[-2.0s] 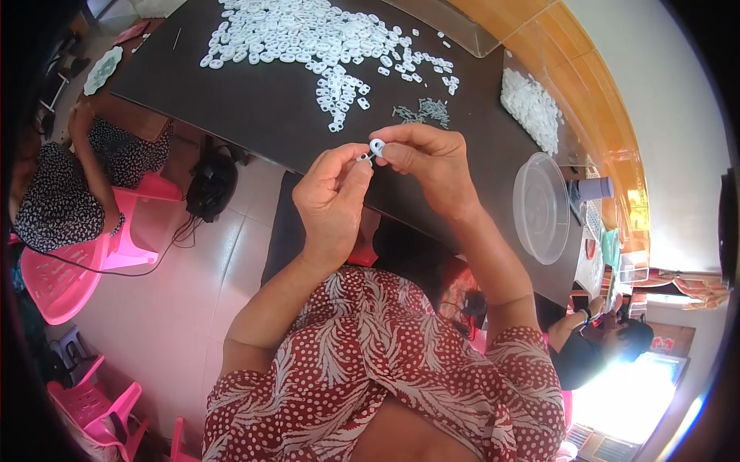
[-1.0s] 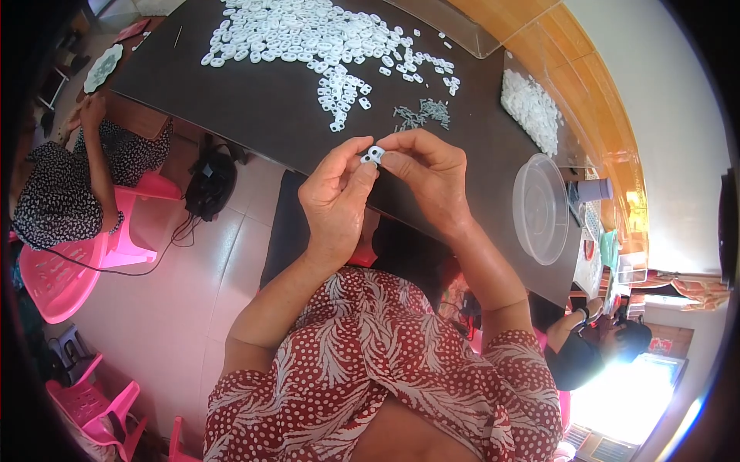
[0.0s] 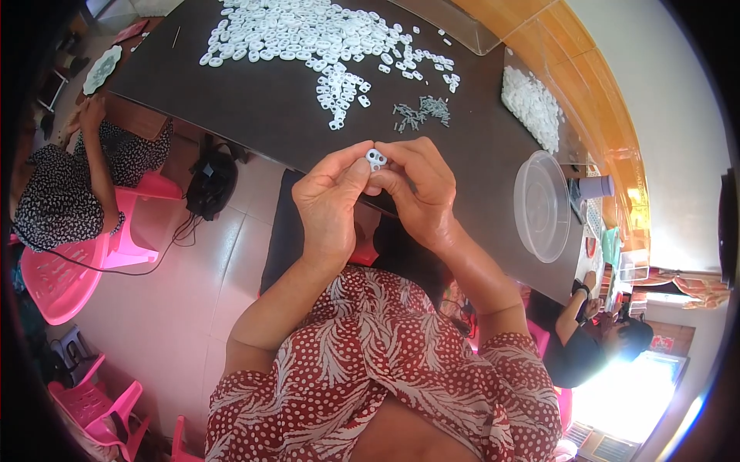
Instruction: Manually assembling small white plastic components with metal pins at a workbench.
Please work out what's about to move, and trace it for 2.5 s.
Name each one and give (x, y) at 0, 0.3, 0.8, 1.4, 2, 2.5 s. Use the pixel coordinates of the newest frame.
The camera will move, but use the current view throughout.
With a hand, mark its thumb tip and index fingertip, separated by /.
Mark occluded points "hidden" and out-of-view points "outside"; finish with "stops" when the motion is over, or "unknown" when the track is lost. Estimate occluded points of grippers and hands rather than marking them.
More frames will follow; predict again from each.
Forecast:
white plastic plate with pins: (375, 165) (376, 171) (372, 175) (369, 177) (365, 174) (366, 180)
white oval plastic cover: (376, 157) (377, 163) (374, 166) (369, 168) (365, 167) (366, 176)
left hand: (363, 160)/(369, 145) (364, 168)/(368, 150) (363, 172)/(367, 151) (359, 171)/(364, 156) (353, 171)/(359, 155) (353, 180)/(360, 165)
right hand: (380, 173)/(383, 147) (380, 180)/(383, 154) (377, 182)/(378, 157) (367, 180)/(376, 157) (364, 182)/(373, 157) (363, 181)/(374, 163)

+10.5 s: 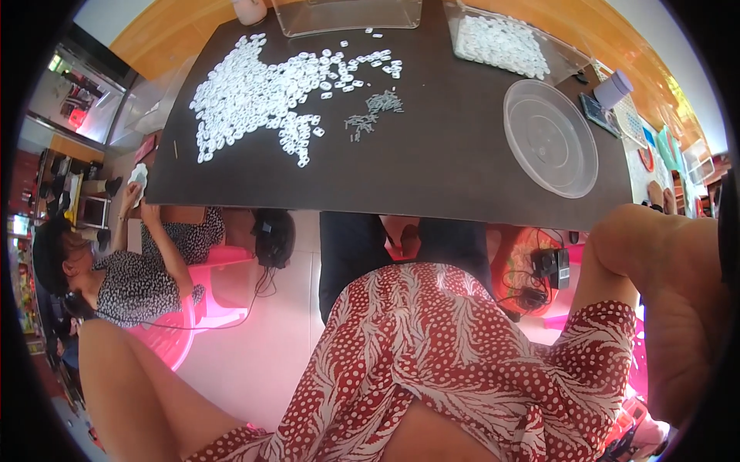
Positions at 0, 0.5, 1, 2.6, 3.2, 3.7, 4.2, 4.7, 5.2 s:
small white two-hole plastic plate: hidden hidden hidden hidden (312, 129) (303, 158) (308, 167) (317, 165) (327, 168)
right hand: (694, 197)/(688, 182) (687, 174)/(677, 161) (425, 62)/(413, 49) (335, 117)/(340, 114) (326, 128)/(326, 124) (358, 118)/(346, 116) (359, 126)/(357, 125) (348, 152)/(349, 146) (342, 169)/(340, 162)

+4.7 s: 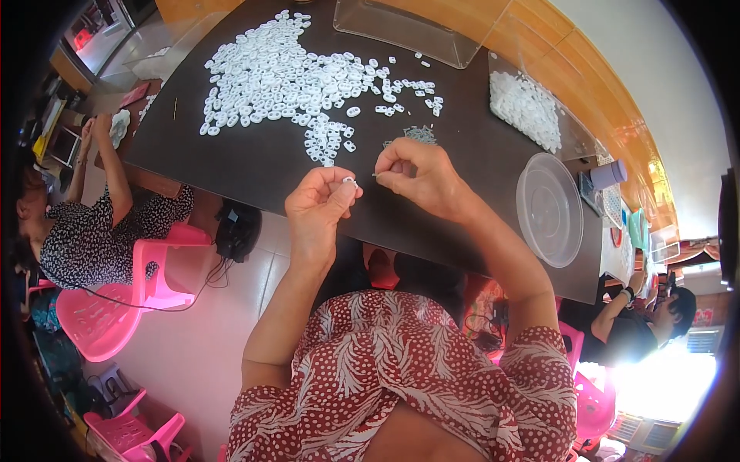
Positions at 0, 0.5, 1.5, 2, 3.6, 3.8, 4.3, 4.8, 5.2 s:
small white two-hole plastic plate: (349, 181) (361, 189) (357, 196) (356, 196) (352, 184) (341, 181) (349, 193) (358, 203) (359, 202)
white oval plastic cover: (353, 111) (353, 111) (353, 111) (353, 111) (368, 138) (366, 178) (366, 195) stops
small metal pin: hidden hidden hidden hidden (356, 182) (346, 176) (355, 187) (363, 196) hidden
small metal pin: (375, 176) (367, 189) (362, 197) (360, 196) hidden hidden hidden hidden hidden
left hand: (350, 181)/(351, 177) (362, 189)/(365, 181) (355, 198)/(356, 191) (354, 199)/(353, 193) (348, 185)/(349, 175) (341, 182)/(341, 172) (347, 194)/(348, 183) (357, 207)/(356, 191) (357, 206)/(359, 192)
right hand: (384, 178)/(387, 172) (375, 194)/(372, 185) (368, 199)/(369, 191) (365, 197)/(364, 186) (370, 149)/(373, 132) (368, 191)/(372, 170) (372, 198)/(372, 190) (382, 185)/(378, 176) (377, 189)/(375, 181)

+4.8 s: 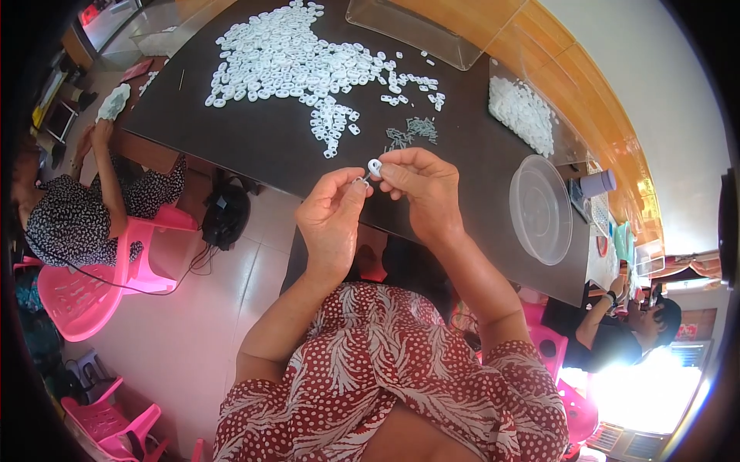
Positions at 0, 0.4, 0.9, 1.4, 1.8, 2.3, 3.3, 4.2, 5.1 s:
small white two-hole plastic plate: (361, 182) (362, 183) (356, 180) (360, 184) (367, 188) (366, 195) (360, 203) (356, 202) hidden
white oval plastic cover: (375, 167) (370, 169) (361, 175) (361, 177) (369, 182) (367, 186) (359, 196) (355, 194) hidden
left hand: (360, 186)/(360, 171) (360, 186)/(362, 173) (360, 185)/(354, 164) (353, 181)/(356, 166) (357, 186)/(361, 172) (354, 190)/(361, 175) (346, 200)/(354, 190) (344, 201)/(352, 191) (370, 166)/(377, 154)
right hand: (386, 167)/(382, 159) (381, 170)/(379, 163) (374, 177)/(370, 172) (364, 196)/(365, 178) (371, 198)/(373, 181) (371, 201)/(374, 179) (357, 206)/(367, 187) (351, 205)/(363, 185) (513, 105)/(517, 97)

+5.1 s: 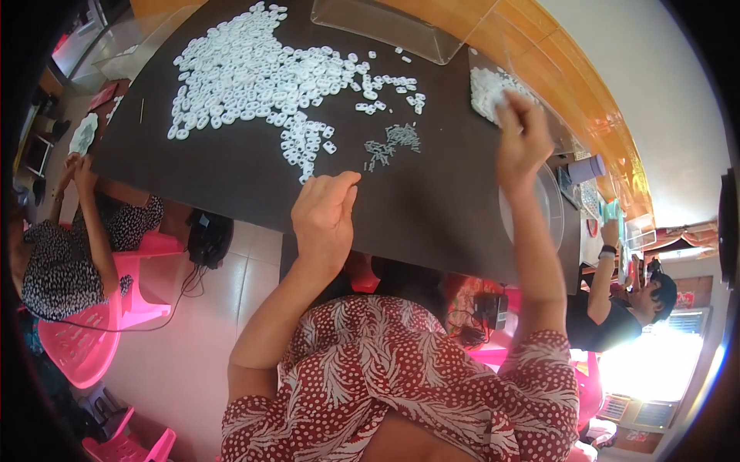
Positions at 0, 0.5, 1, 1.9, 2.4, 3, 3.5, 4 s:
small white two-hole plastic plate: hidden hidden hidden hidden hidden (350, 186) (338, 203) (331, 210)
small metal pin: hidden hidden hidden (409, 178) (408, 165) (356, 190) (343, 198) (341, 213)
left hand: (351, 187)/(357, 174) (359, 169)/(367, 164) (349, 174)/(353, 166) (351, 107)/(355, 105) (349, 131)/(347, 125) (355, 187)/(349, 176) (336, 208)/(337, 194) (331, 214)/(334, 199)
right hand: (501, 107)/(506, 98) (543, 68)/(545, 64) (423, 149)/(424, 139) (418, 177)/(417, 179) (416, 166)/(413, 169) (368, 188)/(364, 187) (356, 195)/(347, 200) (352, 212)/(347, 209)

